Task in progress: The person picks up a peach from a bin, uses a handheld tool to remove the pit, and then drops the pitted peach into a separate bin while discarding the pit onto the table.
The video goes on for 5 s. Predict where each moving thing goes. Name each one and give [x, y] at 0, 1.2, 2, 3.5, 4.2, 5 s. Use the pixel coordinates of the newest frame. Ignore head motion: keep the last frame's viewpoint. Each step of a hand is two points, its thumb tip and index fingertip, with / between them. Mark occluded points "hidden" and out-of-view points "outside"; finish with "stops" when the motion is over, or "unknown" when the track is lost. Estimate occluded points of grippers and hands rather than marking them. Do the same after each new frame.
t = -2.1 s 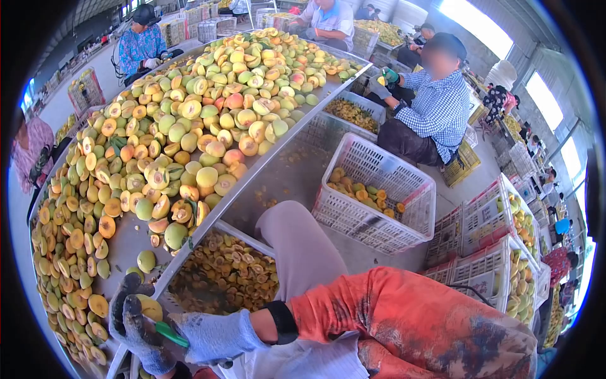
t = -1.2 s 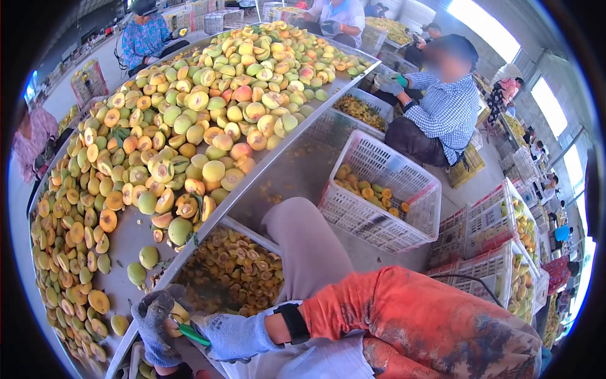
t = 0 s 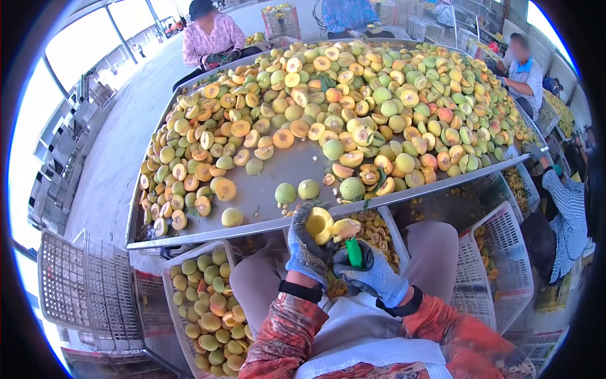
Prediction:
green-handled pitting tool: [354, 251] [351, 244] [345, 271] [375, 257] [344, 266] [372, 247]
yellow peach half: [319, 226] [340, 247] [324, 260] [183, 318] hidden hidden
left hand: [304, 208]/[317, 206] [338, 265]/[333, 227] [319, 251]/[322, 234] [168, 314]/[178, 305] [210, 358]/[193, 355] [345, 146]/[325, 139]
right hand: [339, 274]/[339, 253] [349, 262]/[345, 237] [340, 287]/[348, 270] [368, 268]/[368, 262] [344, 279]/[342, 269] [375, 258]/[371, 244]

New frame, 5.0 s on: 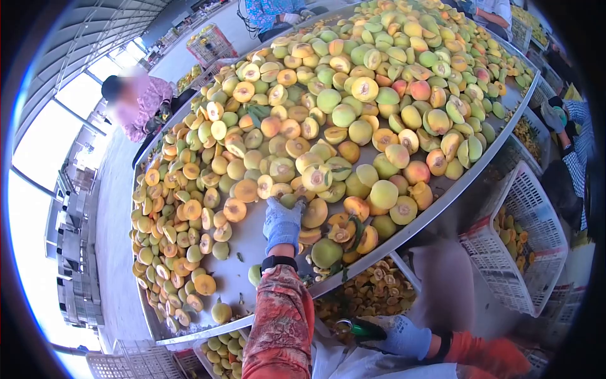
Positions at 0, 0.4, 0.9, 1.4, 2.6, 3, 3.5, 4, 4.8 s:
green-handled pitting tool: [361, 329] [331, 331] [300, 370] [296, 374] outside [309, 378] outside outside [321, 356]
yellow-green peach half: [289, 200] [269, 315] [277, 367] [281, 370] outside outside outside [291, 370] [288, 362]
left hand: [300, 201]/[275, 199] [249, 309]/[263, 285] [257, 361]/[273, 346] [265, 364]/[269, 352] outside/[277, 375] [263, 376]/[274, 359] [267, 378]/[265, 365] [265, 362]/[282, 348] [292, 359]/[289, 340]
right hand: [364, 344]/[360, 322] [334, 348]/[333, 325] outside/[309, 366] outside/[296, 370] outside outside/[313, 370] outside outside [329, 365]/[328, 353]

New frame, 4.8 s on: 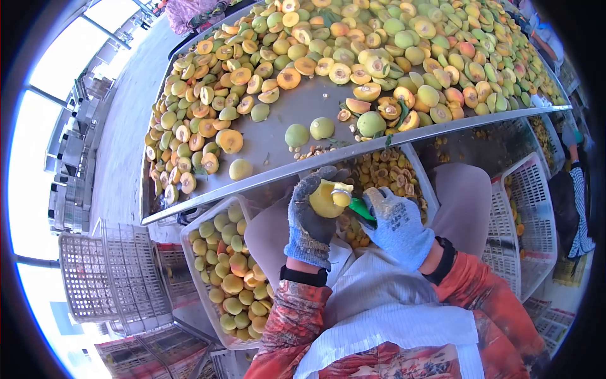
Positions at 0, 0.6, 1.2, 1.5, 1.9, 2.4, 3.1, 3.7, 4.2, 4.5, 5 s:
green-handled pitting tool: [359, 207] [358, 227] [381, 200] [372, 204] [371, 205] [400, 184] [355, 203] [345, 237] [358, 212] [364, 223] [344, 231]
yellow-green peach half: [327, 199] [338, 203] hidden hidden hidden hidden hidden hidden hidden hidden hidden
yellow peach half: [340, 73] [340, 73] [340, 73] [340, 73] [340, 73] [336, 106] [325, 188] [329, 225] [339, 203] [347, 215] [333, 211]
left hand: [336, 188]/[335, 170] [321, 179]/[333, 172] [206, 234]/[198, 231] [217, 241]/[210, 235] [193, 193]/[189, 181] [344, 79]/[343, 53] [316, 173]/[324, 162] [335, 217]/[328, 194] [331, 197]/[333, 174] [359, 208]/[361, 186] [338, 192]/[339, 182]
right hand: [363, 222]/[369, 202] [356, 247]/[349, 222] [377, 213]/[376, 201] [370, 217]/[369, 204] [368, 218]/[375, 202] [399, 196]/[400, 181] [358, 222]/[365, 201] [341, 254]/[352, 236] [365, 220]/[355, 228] [369, 241]/[370, 212] [347, 254]/[351, 224]

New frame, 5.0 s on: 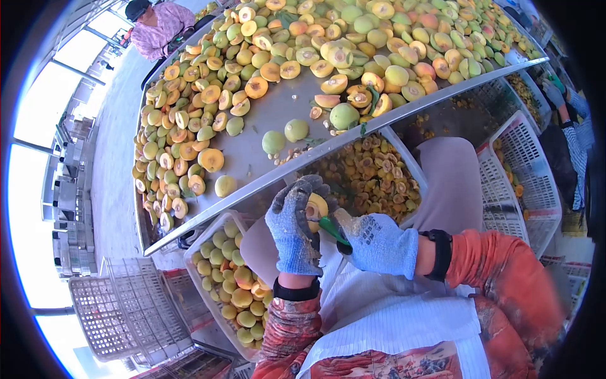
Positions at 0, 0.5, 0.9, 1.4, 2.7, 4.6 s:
green-handled pitting tool: [330, 228] [326, 229] [326, 224] [342, 215] [370, 201] [342, 218]
yellow peach half: [315, 211] [307, 208] [306, 204] [324, 191] [297, 195] [246, 248]
left hand: [312, 192]/[313, 182] [293, 184]/[299, 180] [297, 181]/[298, 178] [313, 162]/[321, 162] [292, 202]/[283, 178] [218, 242]/[226, 233]
right hand: [338, 251]/[336, 221] [330, 261]/[332, 252] [335, 257]/[333, 252] [350, 246]/[347, 241] [366, 219]/[363, 198] [339, 240]/[331, 220]

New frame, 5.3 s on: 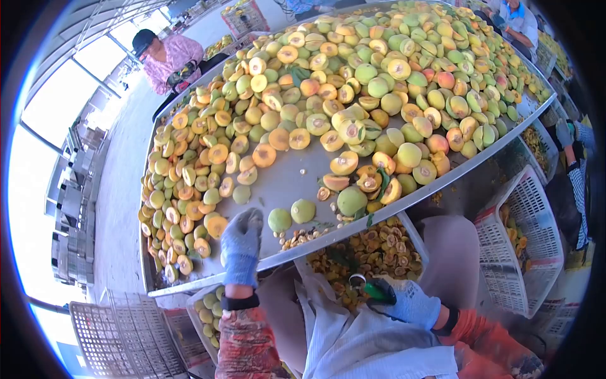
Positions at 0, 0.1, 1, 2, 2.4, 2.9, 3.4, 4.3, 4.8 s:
green-handled pitting tool: [373, 291] [379, 287] [354, 302] [348, 319] [343, 343] [345, 331] [351, 343] [362, 296] [344, 318]
orange peach half: [336, 181] [336, 181] [330, 289] [328, 318] [325, 320] [325, 309] [337, 314] [345, 308] [327, 307]
left hand: [256, 219]/[255, 214] [308, 174]/[299, 177] [317, 287]/[327, 266] [309, 310]/[314, 293] [315, 306]/[320, 296] [312, 298]/[318, 288] [328, 302]/[330, 288] [339, 293]/[343, 281] [301, 293]/[327, 276]
right hand: [372, 307]/[375, 283] [380, 303]/[381, 282] [356, 315]/[364, 302] [361, 336]/[354, 315] [340, 367]/[340, 351] [347, 358]/[344, 342] [355, 365]/[353, 361] [362, 313]/[363, 284] [350, 325]/[353, 314]

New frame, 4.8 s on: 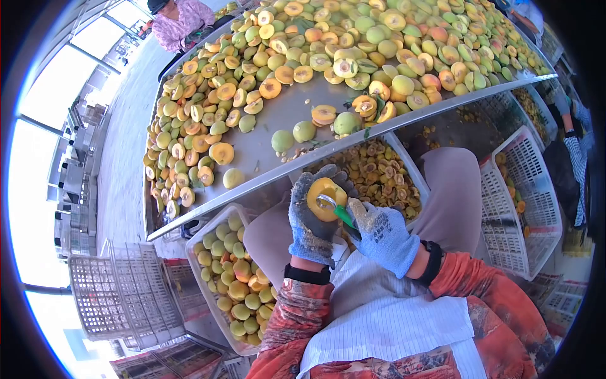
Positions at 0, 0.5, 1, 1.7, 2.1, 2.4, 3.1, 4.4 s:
green-handled pitting tool: [344, 216] [369, 192] [369, 198] [359, 200] [370, 194] [388, 178] [394, 147] [338, 218]
orange peach half: [327, 199] [284, 203] [227, 324] hidden hidden hidden hidden hidden
pale green peach half: [346, 67] [346, 67] [346, 67] [346, 67] [346, 67] [346, 67] [339, 130] [312, 215]
left hand: [301, 177]/[326, 166] [252, 189]/[280, 172] [218, 313]/[214, 311] [219, 287]/[209, 282] [233, 142]/[234, 128] [333, 72]/[321, 64] [326, 115]/[336, 111] [291, 201]/[311, 188]
right hand: [350, 225]/[353, 211] [363, 204]/[359, 186] [365, 205]/[364, 197] [354, 215]/[357, 204] [367, 207]/[368, 198] [385, 188]/[382, 181] [384, 165]/[389, 137] [338, 233]/[346, 217]

